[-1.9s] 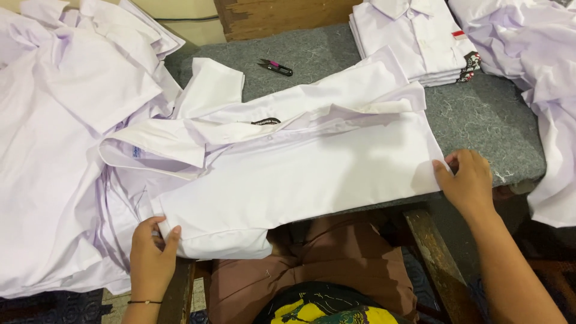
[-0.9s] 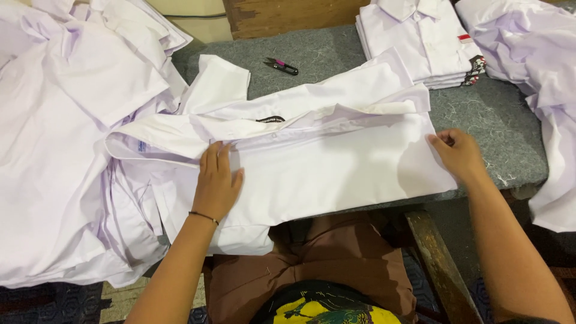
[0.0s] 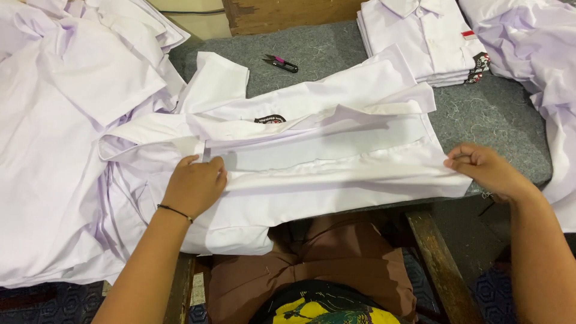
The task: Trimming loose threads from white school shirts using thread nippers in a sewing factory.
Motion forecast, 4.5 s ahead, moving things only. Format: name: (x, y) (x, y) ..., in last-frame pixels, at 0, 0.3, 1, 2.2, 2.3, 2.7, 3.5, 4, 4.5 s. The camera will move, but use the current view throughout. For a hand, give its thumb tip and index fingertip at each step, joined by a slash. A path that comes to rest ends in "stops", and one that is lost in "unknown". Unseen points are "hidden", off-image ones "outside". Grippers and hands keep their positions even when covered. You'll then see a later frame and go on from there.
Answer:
white short-sleeved school shirt: (284, 148) (284, 148) (284, 149) (285, 148) (286, 149) (286, 147) (287, 149) (293, 141) (299, 127)
left hand: (220, 171)/(216, 176) (231, 180)/(239, 162) (318, 185)/(316, 169) (321, 183)/(318, 156) (322, 183)/(319, 156) (322, 182)/(318, 156) (354, 174)/(362, 154) (418, 134)/(422, 130) (403, 120)/(406, 116)
right hand: (448, 163)/(448, 168) (431, 151)/(436, 163) (348, 164)/(350, 144) (399, 180)/(386, 162) (414, 160)/(422, 134) (397, 147)/(401, 126) (431, 140)/(434, 137) (432, 142)/(436, 139) (412, 124)/(413, 112)

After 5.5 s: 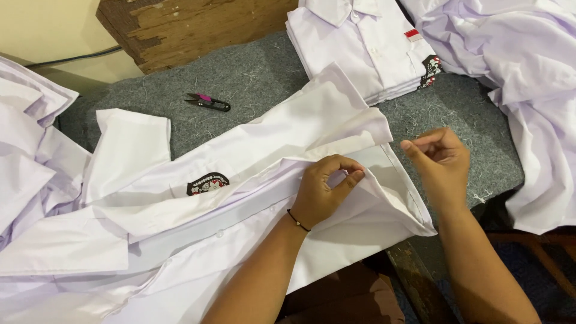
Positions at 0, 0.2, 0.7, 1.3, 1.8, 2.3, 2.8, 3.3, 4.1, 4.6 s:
black and pink thread nippers: (209, 103) (209, 103) (209, 103) (209, 103) (209, 103) (209, 103) (201, 98) (307, 70) (385, 177) (382, 179)
left hand: (365, 172)/(362, 170) (366, 175)/(363, 173) (369, 178)/(367, 174) (356, 168)/(356, 172) (368, 180)/(363, 173) (361, 181)/(363, 179) (353, 174)/(353, 168) (362, 178)/(365, 175) (360, 184)/(352, 183) (360, 185)/(353, 183)
right hand: (400, 144)/(411, 137) (403, 150)/(410, 135) (371, 186)/(370, 179) (369, 186)/(367, 183) (368, 174)/(368, 173) (235, 117)/(236, 113) (222, 106)/(200, 87) (310, 83)/(299, 55) (379, 180)/(375, 170) (381, 180)/(376, 170)

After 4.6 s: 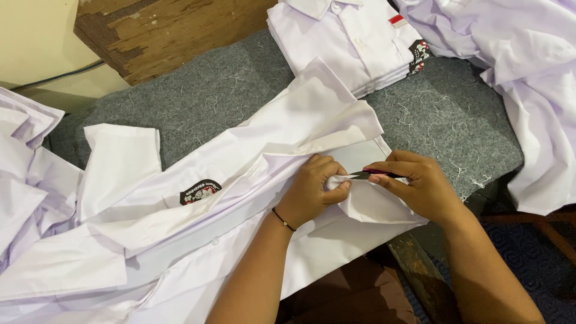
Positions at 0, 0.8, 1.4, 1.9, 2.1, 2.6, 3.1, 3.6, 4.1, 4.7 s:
white short-sleeved school shirt: (222, 224) (222, 223) (222, 223) (222, 224) (221, 226) (219, 231) (221, 231) (212, 250) (209, 250) (208, 231)
black and pink thread nippers: (373, 175) (372, 176) (383, 170) (402, 140) (403, 138) (414, 142) stops
left hand: (350, 183)/(344, 182) (351, 184)/(344, 183) (349, 183)/(345, 180) (352, 178)/(352, 163) (351, 175)/(349, 169) (341, 173)/(330, 165) (234, 298)/(232, 280) outside (176, 268)/(178, 252) (181, 258)/(165, 235)
right hand: (372, 177)/(366, 167) (370, 176)/(366, 169) (373, 169)/(368, 161) (399, 146)/(404, 132) (398, 148)/(406, 129) (387, 166)/(386, 161) (388, 150)/(397, 148) (342, 260)/(317, 227) (235, 261)/(233, 256) (186, 235)/(186, 232)

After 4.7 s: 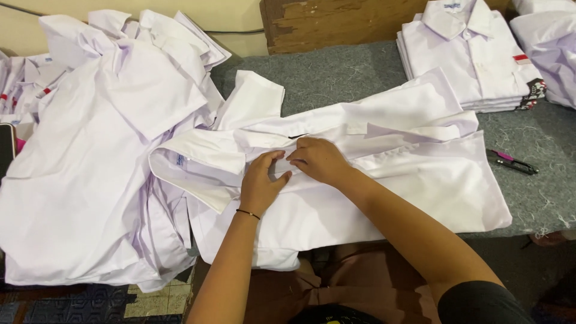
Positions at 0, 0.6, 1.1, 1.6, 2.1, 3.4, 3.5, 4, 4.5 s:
white short-sleeved school shirt: (312, 165) (305, 162) (307, 160) (311, 163) (311, 162) (308, 176) (308, 177) (311, 176) (313, 175)
left hand: (289, 174)/(282, 154) (287, 169)/(280, 151) (284, 166)/(280, 151) (285, 161)/(275, 137) (286, 164)/(274, 140) (193, 231)/(171, 214) (211, 231)/(193, 207) (196, 243)/(180, 223) (219, 257)/(195, 253)
right hand: (294, 162)/(293, 161) (306, 73)/(312, 79) (289, 138)/(285, 126) (294, 135)/(290, 137) (334, 80)/(331, 66) (274, 240)/(266, 216) (274, 240)/(267, 215) (278, 239)/(270, 216) (363, 223)/(354, 193)

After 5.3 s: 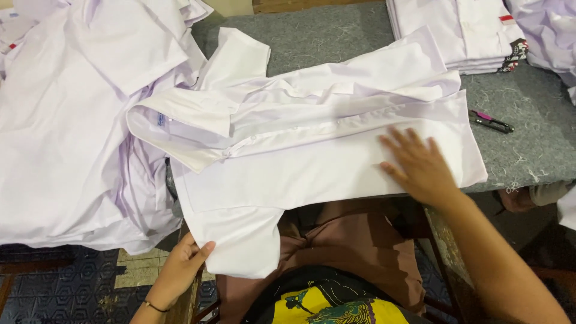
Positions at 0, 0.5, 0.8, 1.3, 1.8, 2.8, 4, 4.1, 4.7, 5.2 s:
white short-sleeved school shirt: (297, 129) (296, 128) (299, 127) (295, 123) (290, 121) (284, 117) (291, 122) stops
left hand: (213, 242)/(213, 224) (180, 205)/(158, 175) (185, 179)/(195, 166) (190, 148)/(185, 145) (202, 163)/(212, 148) (202, 118)/(198, 120) (211, 128)/(203, 124) (212, 127)/(204, 124) (213, 128)/(203, 128) (210, 130)/(199, 126)
right hand: (381, 166)/(381, 135) (441, 129)/(439, 113) (430, 117)/(426, 107) (381, 91)/(376, 76) (232, 123)/(222, 113) (216, 103)/(209, 97) (224, 121)/(227, 124) (224, 120)/(225, 124) (223, 122)/(221, 121) (215, 125)/(214, 119)

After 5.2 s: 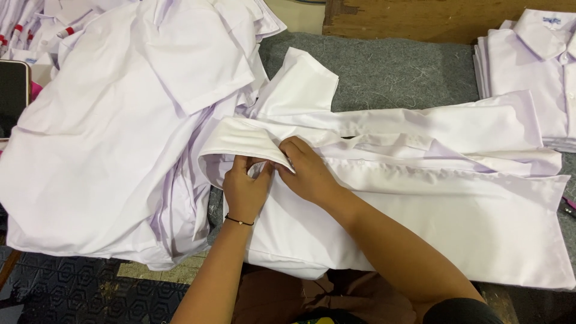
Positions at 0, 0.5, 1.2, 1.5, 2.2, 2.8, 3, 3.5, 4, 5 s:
left hand: (270, 164)/(258, 157) (266, 164)/(256, 151) (265, 163)/(253, 146) (269, 162)/(258, 149) (275, 161)/(265, 160) (271, 163)/(260, 154) (271, 164)/(260, 155) (271, 163)/(257, 158) (270, 162)/(261, 157) (271, 163)/(256, 149)

